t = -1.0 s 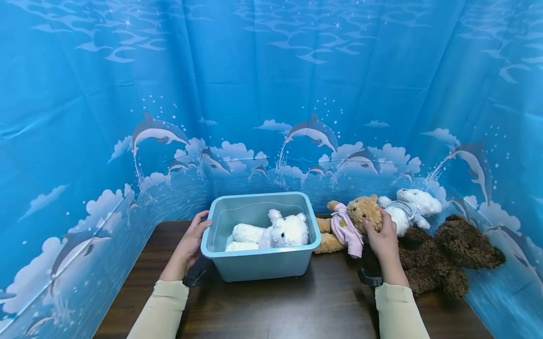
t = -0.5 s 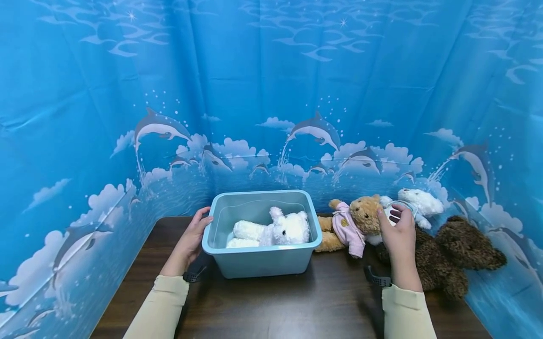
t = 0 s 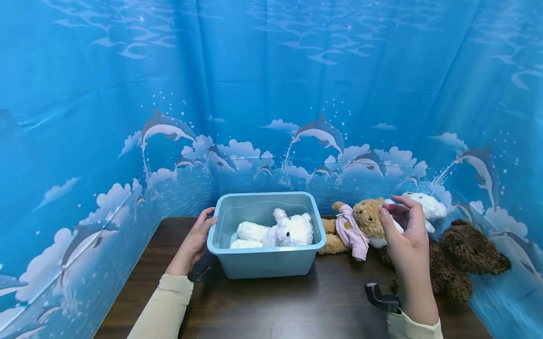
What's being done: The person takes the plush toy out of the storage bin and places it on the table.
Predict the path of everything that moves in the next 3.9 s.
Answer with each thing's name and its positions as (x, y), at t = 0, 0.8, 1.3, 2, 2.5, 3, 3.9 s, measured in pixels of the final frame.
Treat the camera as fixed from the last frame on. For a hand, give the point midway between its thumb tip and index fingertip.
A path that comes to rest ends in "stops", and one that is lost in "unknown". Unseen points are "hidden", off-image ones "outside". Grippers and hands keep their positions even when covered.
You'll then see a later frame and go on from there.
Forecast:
white plush lamb: (276, 234) (276, 234) (276, 234) (273, 235) (275, 235) (282, 229) (306, 209)
right hand: (380, 202) (304, 194) (283, 211) (280, 229) (288, 233) (285, 213) (317, 182)

